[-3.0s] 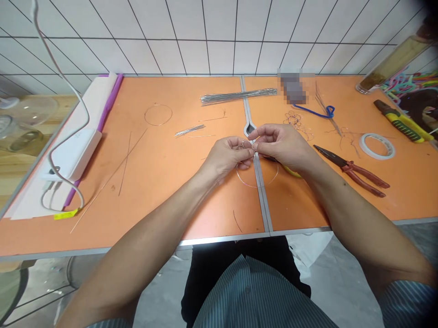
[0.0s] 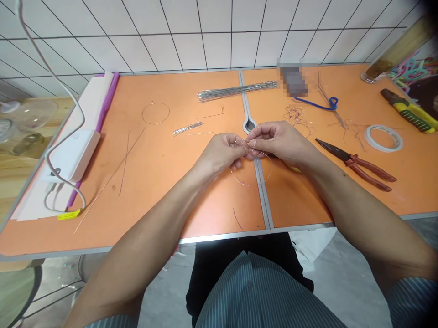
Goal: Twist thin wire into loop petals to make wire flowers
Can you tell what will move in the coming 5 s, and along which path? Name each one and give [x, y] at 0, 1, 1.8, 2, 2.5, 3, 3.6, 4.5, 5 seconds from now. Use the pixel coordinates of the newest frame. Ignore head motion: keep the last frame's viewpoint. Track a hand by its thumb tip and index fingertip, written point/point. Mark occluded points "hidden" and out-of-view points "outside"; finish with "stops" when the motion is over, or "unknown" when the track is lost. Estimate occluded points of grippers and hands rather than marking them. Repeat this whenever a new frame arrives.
thin wire ring with looped petals: [250, 163] [250, 161] [245, 159] [246, 159] [246, 160] [247, 159] [245, 161] [246, 152] [244, 155]
left hand: [248, 152]/[249, 151] [247, 151]/[247, 144] [242, 149]/[244, 144] [243, 149]/[244, 142] [246, 149]/[248, 141] [246, 148]/[246, 140] [246, 151]/[247, 143] [239, 144]/[247, 130] [243, 140]/[244, 136]
right hand: [243, 148]/[249, 143] [247, 148]/[248, 140] [251, 147]/[241, 149] [248, 145]/[246, 146] [245, 148]/[249, 153] [245, 149]/[248, 150] [244, 151]/[248, 157] [253, 145]/[257, 144] [251, 148]/[257, 148]

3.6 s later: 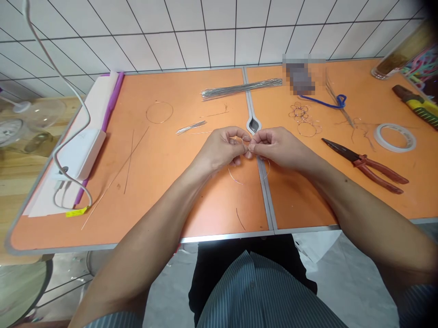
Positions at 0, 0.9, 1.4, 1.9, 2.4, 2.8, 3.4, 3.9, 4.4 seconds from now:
thin wire ring with looped petals: [248, 161] [249, 152] [247, 155] [249, 158] [250, 158] [249, 159] [247, 153] stops
left hand: [250, 151]/[251, 142] [242, 143]/[250, 129] [246, 139]/[248, 136] [253, 145]/[250, 133] [258, 151]/[250, 141] [253, 149]/[249, 147] [249, 139]/[248, 143] [249, 135]/[247, 140] [248, 136]/[249, 138]
right hand: [248, 150]/[251, 157] [257, 144]/[260, 144] [255, 148]/[261, 148] [256, 149]/[258, 147] [253, 148]/[257, 149] [252, 145]/[257, 147] [256, 139]/[253, 143] [249, 137]/[251, 138] [252, 134]/[253, 142]

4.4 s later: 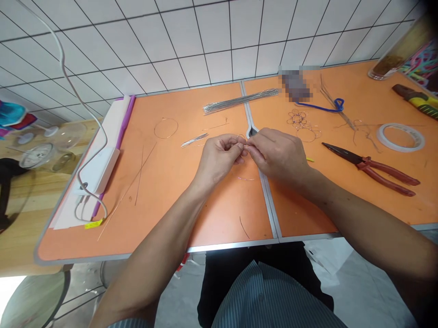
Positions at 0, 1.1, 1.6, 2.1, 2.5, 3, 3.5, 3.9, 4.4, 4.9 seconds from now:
right hand: [250, 144]/[252, 151] [248, 144]/[250, 151] [249, 145]/[250, 150] [250, 144]/[251, 152] [244, 140]/[249, 150] [242, 140]/[243, 148] [241, 139]/[248, 148] [241, 140]/[245, 147] [244, 139]/[248, 146] [244, 144]/[250, 147]

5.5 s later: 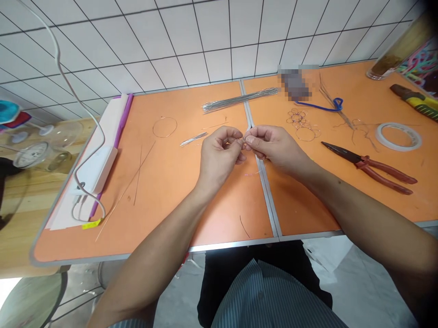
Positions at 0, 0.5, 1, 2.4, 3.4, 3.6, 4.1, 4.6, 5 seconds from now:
thin wire ring with looped petals: [246, 153] [246, 152] [247, 151] [242, 155] [243, 153] [242, 155] [243, 140] [237, 137] [227, 137]
left hand: [242, 142]/[241, 139] [245, 138]/[244, 140] [243, 137]/[247, 141] [244, 144]/[245, 147] [244, 141]/[241, 149] [248, 145]/[242, 153] [232, 128]/[222, 121] [252, 142]/[248, 138] [250, 138]/[246, 134]
right hand: [243, 140]/[247, 146] [244, 138]/[249, 143] [244, 138]/[249, 146] [245, 138]/[249, 142] [242, 137]/[245, 139] [243, 142]/[244, 142] [253, 127]/[257, 129] [251, 128]/[255, 130] [239, 136]/[246, 139]

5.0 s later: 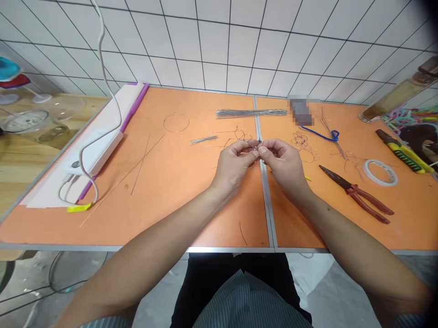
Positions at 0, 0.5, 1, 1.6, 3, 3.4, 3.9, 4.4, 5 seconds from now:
thin wire ring with looped petals: [242, 145] [244, 144] [245, 143] [250, 153] [258, 168] [256, 167] [254, 167] [256, 168] [259, 167]
left hand: [263, 150]/[260, 146] [261, 153]/[259, 151] [261, 147]/[258, 153] [265, 155]/[257, 158] [271, 159]/[260, 153] [263, 157]/[259, 159] [270, 155]/[258, 158] [268, 159]/[261, 157] [271, 157]/[263, 155]
right hand: [254, 147]/[258, 150] [258, 145]/[262, 148] [258, 147]/[261, 144] [261, 151]/[261, 153] [265, 147]/[268, 156] [258, 150]/[265, 157] [262, 152]/[260, 149] [264, 151]/[263, 152] [265, 150]/[264, 153]

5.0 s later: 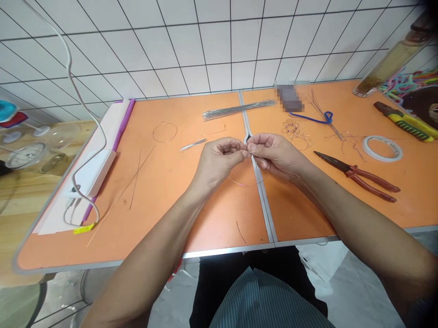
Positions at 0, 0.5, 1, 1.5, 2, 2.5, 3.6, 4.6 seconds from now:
left hand: [255, 152]/[247, 152] [254, 155]/[249, 154] [245, 148]/[240, 149] [242, 150]/[243, 146] [243, 150]/[243, 148] [245, 146]/[244, 149] [240, 140]/[240, 143] [241, 144]/[242, 145]
right hand: [245, 146]/[249, 149] [246, 151]/[252, 154] [246, 145]/[244, 146] [245, 147]/[244, 150] [248, 146]/[245, 150] [248, 146]/[247, 151] [240, 143]/[238, 144] [242, 144]/[245, 155]

